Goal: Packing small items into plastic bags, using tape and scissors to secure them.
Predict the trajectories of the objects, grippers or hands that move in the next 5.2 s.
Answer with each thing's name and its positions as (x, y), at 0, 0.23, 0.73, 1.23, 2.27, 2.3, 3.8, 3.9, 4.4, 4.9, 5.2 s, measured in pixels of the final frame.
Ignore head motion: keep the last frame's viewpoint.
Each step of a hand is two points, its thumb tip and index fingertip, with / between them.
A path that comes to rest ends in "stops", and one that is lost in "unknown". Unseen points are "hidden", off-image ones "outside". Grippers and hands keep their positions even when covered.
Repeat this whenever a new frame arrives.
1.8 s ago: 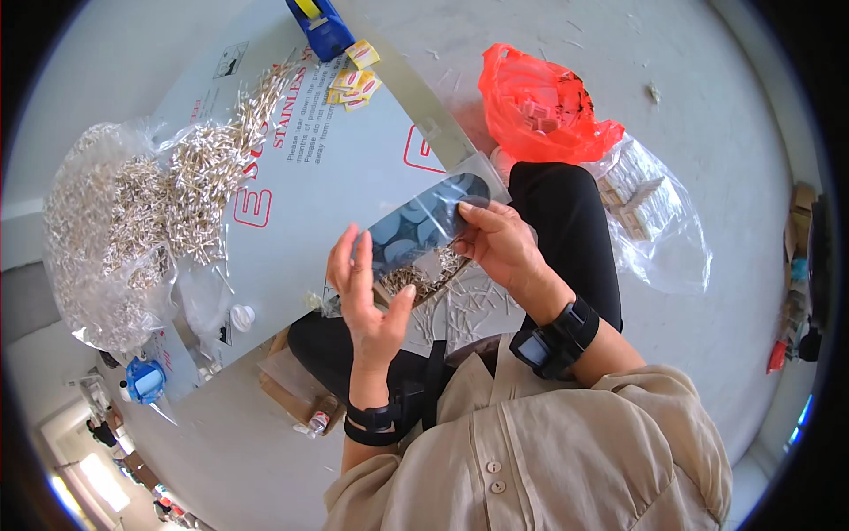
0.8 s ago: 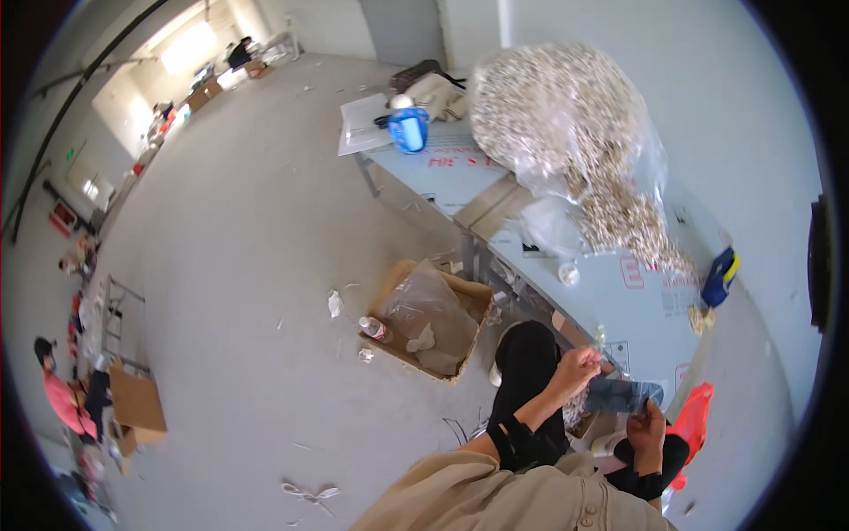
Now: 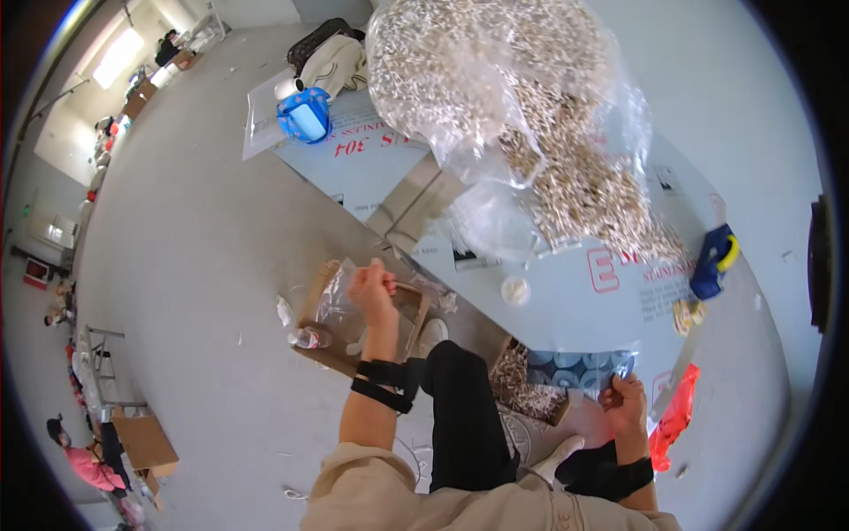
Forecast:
blue patterned film strip with clear plastic sleeve: (581, 369) (538, 369) (507, 346) (514, 356) (549, 379) (549, 384) (615, 387) stops
scissors with dark blue handles: (287, 98) (287, 98) (287, 98) (287, 98) (264, 172) (269, 173) (650, 462) (643, 468) (660, 459) (644, 456) (638, 438)
left hand: (377, 260)/(378, 271) (294, 215)/(293, 220) (278, 149)/(278, 138) (281, 137)/(282, 130) (253, 220)/(253, 228) (260, 226)/(260, 234) (583, 457)/(580, 453) (583, 462)/(580, 459) (600, 470)/(601, 465) (583, 408)/(579, 409) (592, 396)/(586, 396)
right hand: (617, 379)/(619, 377) (579, 363)/(580, 359) (546, 323)/(539, 317) (554, 328)/(544, 326) (593, 387)/(588, 385) (598, 392)/(594, 393) (586, 428)/(576, 429) (599, 453)/(593, 443) (613, 472)/(615, 458) (601, 448)/(605, 449) (598, 425)/(603, 429)

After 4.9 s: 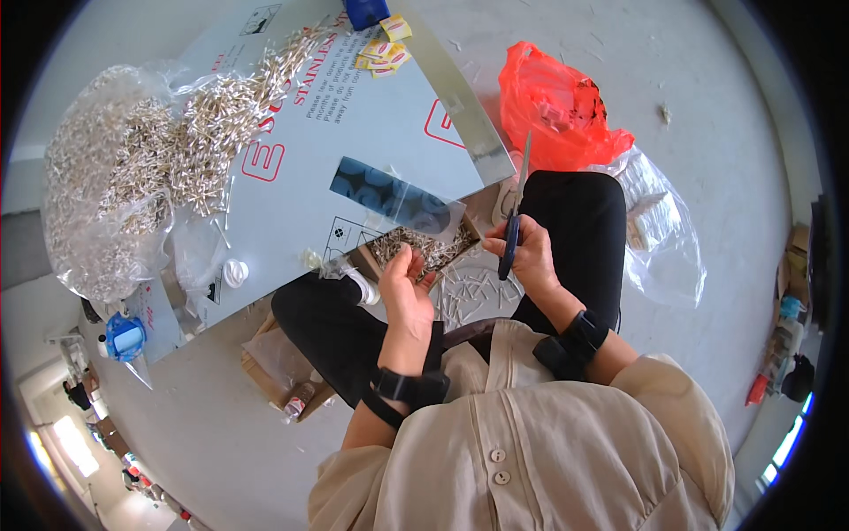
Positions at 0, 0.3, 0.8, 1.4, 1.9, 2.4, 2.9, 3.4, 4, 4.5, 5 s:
blue patterned film strip with clear plastic sleeve: (394, 199) (394, 199) (390, 197) (374, 200) (460, 223) (481, 276) (484, 276) (463, 283) (454, 283) (469, 286) (477, 289)
scissors with dark blue handles: (515, 210) (490, 198) (480, 198) (501, 191) (528, 190) (559, 211) (549, 204) (526, 252) (519, 319) (529, 322) (530, 321)
left hand: (406, 245)/(411, 246) (410, 219)/(413, 223) (397, 215)/(405, 217) (373, 203)/(374, 208) (450, 256)/(445, 248) (473, 276)/(455, 243) (467, 281)/(451, 246) (445, 277)/(423, 241) (432, 262)/(423, 246) (457, 268)/(443, 243) (467, 270)/(457, 248)
right hand: (484, 243)/(497, 235) (459, 225)/(475, 219) (455, 223)/(465, 219) (467, 222)/(480, 217) (473, 248)/(493, 221) (508, 259)/(519, 237) (506, 264)/(512, 238) (516, 310)/(504, 277) (535, 384)/(501, 350) (534, 374)/(508, 350) (539, 367)/(506, 348)

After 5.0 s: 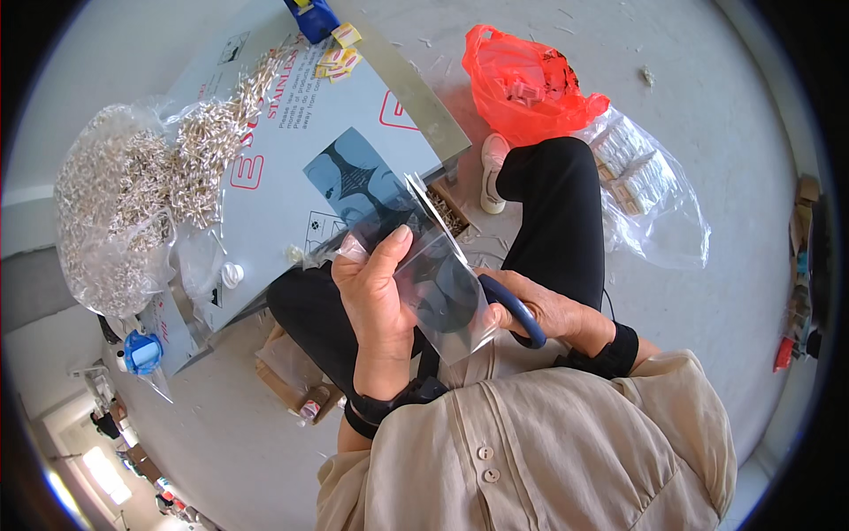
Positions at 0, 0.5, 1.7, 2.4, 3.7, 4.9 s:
blue patterned film strip with clear plastic sleeve: (394, 236) (395, 235) (395, 233) (398, 231) (412, 231) (428, 218)
scissors with dark blue handles: (470, 271) (470, 271) (474, 268) (477, 269) (490, 167) (505, 164)
left hand: (404, 229)/(391, 210) (406, 230)/(394, 212) (408, 227)/(396, 207) (410, 225)/(397, 205) (429, 243)/(413, 205) (394, 227)/(395, 233)
right hand: (488, 320)/(467, 310) (486, 318)/(472, 311) (488, 306)/(481, 321) (486, 304)/(483, 328) (451, 228)/(455, 200) (465, 220)/(473, 198)

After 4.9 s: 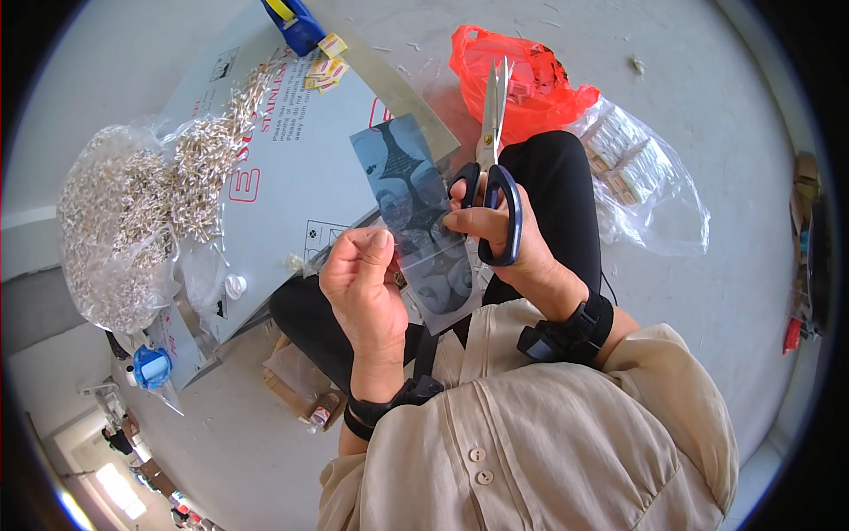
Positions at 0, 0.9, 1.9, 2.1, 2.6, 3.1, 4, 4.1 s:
blue patterned film strip with clear plastic sleeve: (415, 220) (423, 218) (417, 238) (420, 239) (399, 221) (383, 228) (392, 234) (393, 234)
scissors with dark blue handles: (488, 162) (496, 159) (462, 173) (457, 178) (491, 177) (475, 256) stops
left hand: (382, 231)/(384, 237) (401, 242)/(399, 246) (397, 221)/(422, 184) (412, 228)/(424, 191) (374, 218)/(363, 217) (353, 220)/(344, 220) (361, 224)/(352, 212) (363, 225)/(353, 214)
right hand: (451, 220)/(459, 198) (457, 214)/(467, 194) (452, 224)/(435, 188) (447, 228)/(442, 201) (478, 225)/(479, 216) (509, 324)/(476, 288) (502, 337)/(486, 296) (501, 339)/(486, 296)

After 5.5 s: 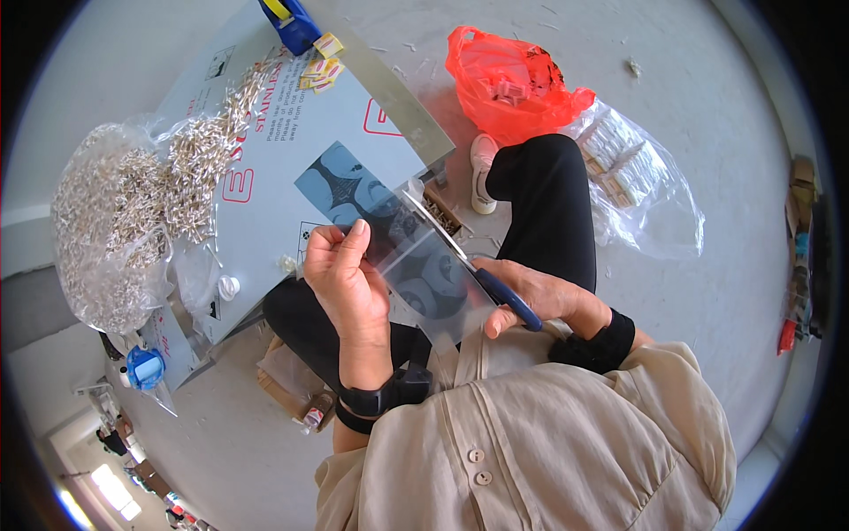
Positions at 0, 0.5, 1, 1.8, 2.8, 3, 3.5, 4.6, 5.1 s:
blue patterned film strip with clear plastic sleeve: (391, 239) (398, 240) (396, 241) (341, 250) (319, 247) (330, 229) (344, 241) (340, 243) (348, 243)
scissors with dark blue handles: (468, 264) (472, 259) (470, 260) (457, 235) (346, 171) stops
left hand: (360, 223)/(343, 243) (370, 223)/(352, 242) (364, 226)/(353, 243) (305, 241)/(296, 253) (303, 248)/(290, 257) (300, 247)/(294, 227) (355, 251)/(349, 238) (356, 254)/(344, 236) (364, 258)/(356, 238)
right hand: (491, 342)/(474, 297) (486, 327)/(478, 297) (479, 318)/(479, 299) (459, 270)/(478, 256) (347, 236)/(354, 237) (355, 243)/(369, 241) (382, 215)/(376, 222) stops

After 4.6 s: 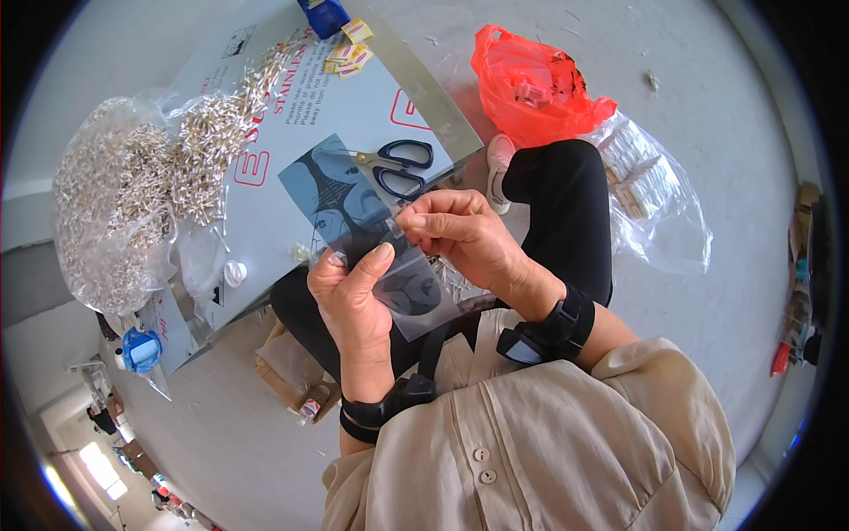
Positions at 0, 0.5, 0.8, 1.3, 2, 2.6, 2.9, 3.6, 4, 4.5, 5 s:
blue patterned film strip with clear plastic sleeve: (369, 235) (378, 236) (382, 235) (374, 236) (376, 227) (395, 223) (406, 221) (405, 227) (400, 230) (393, 233) (404, 229)
left hand: (385, 248)/(373, 228) (394, 253)/(386, 231) (399, 254)/(386, 229) (390, 251)/(377, 226) (391, 238)/(381, 221) (360, 226)/(364, 235) (318, 234)/(336, 230) (341, 217)/(347, 210) (349, 215)/(337, 195) (350, 215)/(311, 204) (353, 223)/(344, 203)
right hand: (413, 216)/(407, 222) (410, 213)/(409, 220) (403, 216)/(409, 228) (397, 225)/(405, 242) (396, 223)/(415, 234) (405, 221)/(428, 222) (415, 205)/(424, 212) (415, 210)/(428, 218) (413, 216)/(426, 222) (405, 232)/(424, 234) (415, 209)/(428, 221)

